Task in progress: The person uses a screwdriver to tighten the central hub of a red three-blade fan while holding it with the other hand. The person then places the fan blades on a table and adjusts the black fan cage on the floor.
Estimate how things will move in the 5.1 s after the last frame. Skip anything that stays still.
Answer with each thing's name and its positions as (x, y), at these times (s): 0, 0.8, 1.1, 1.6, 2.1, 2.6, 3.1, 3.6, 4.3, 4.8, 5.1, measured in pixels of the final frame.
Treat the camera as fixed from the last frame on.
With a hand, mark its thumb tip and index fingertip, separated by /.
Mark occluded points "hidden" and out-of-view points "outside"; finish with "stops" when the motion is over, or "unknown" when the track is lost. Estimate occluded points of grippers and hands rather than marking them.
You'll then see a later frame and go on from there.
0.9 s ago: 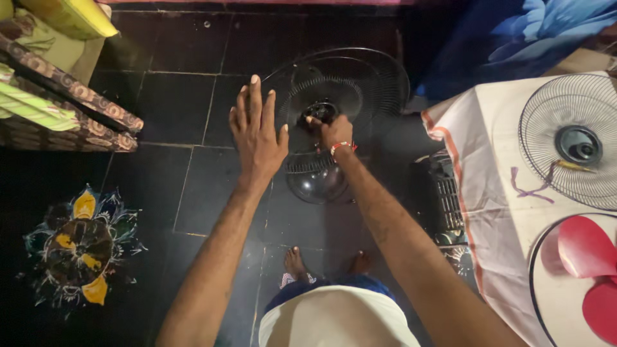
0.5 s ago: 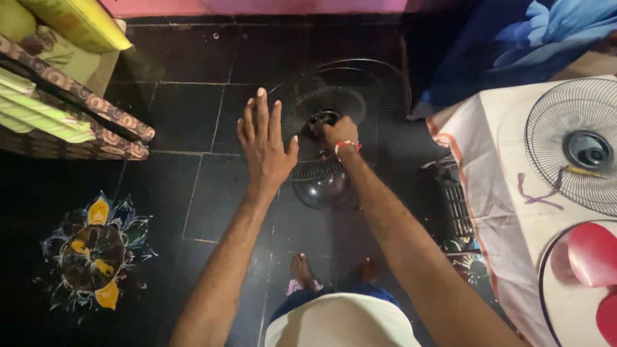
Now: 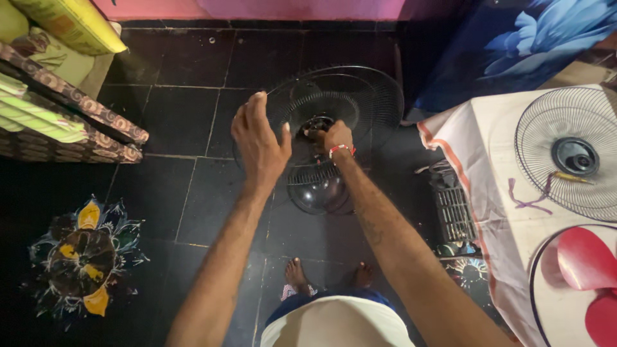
black wire fan cage: (319, 124) (333, 125) (333, 129) (331, 129) (330, 129) (330, 127) (327, 129) (330, 128) (329, 125) stops
left hand: (288, 124)/(261, 93) (318, 82)/(315, 61) (319, 84)/(314, 75) (317, 85)/(311, 75) (317, 85)/(311, 74) (317, 85)/(311, 74) (315, 87)/(310, 77) (318, 85)/(312, 75) (311, 81)/(306, 73) stops
right hand: (311, 134)/(332, 133) (310, 134)/(320, 144) (311, 141)/(319, 143) (308, 138)/(318, 145) (308, 136)/(322, 144) (308, 138)/(318, 144) (320, 131)/(328, 139) (320, 132)/(326, 137) (316, 132)/(329, 131) (314, 122)/(329, 135) (319, 120)/(322, 137)

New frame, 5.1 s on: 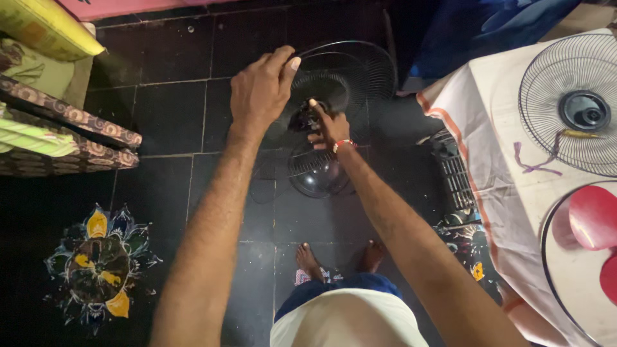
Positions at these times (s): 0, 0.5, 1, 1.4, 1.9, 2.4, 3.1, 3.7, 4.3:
left hand: (297, 59)/(291, 49) (305, 57)/(297, 45) (306, 61)/(298, 50) (305, 63)/(297, 52) (304, 62)/(297, 51) (307, 66)/(299, 59) (306, 66)/(299, 55) stops
right hand: (311, 102)/(316, 119) (299, 120)/(310, 120) (300, 120)/(322, 124) (303, 123)/(323, 121) (303, 122)/(321, 127) (306, 121)/(318, 133) (305, 122)/(316, 130) stops

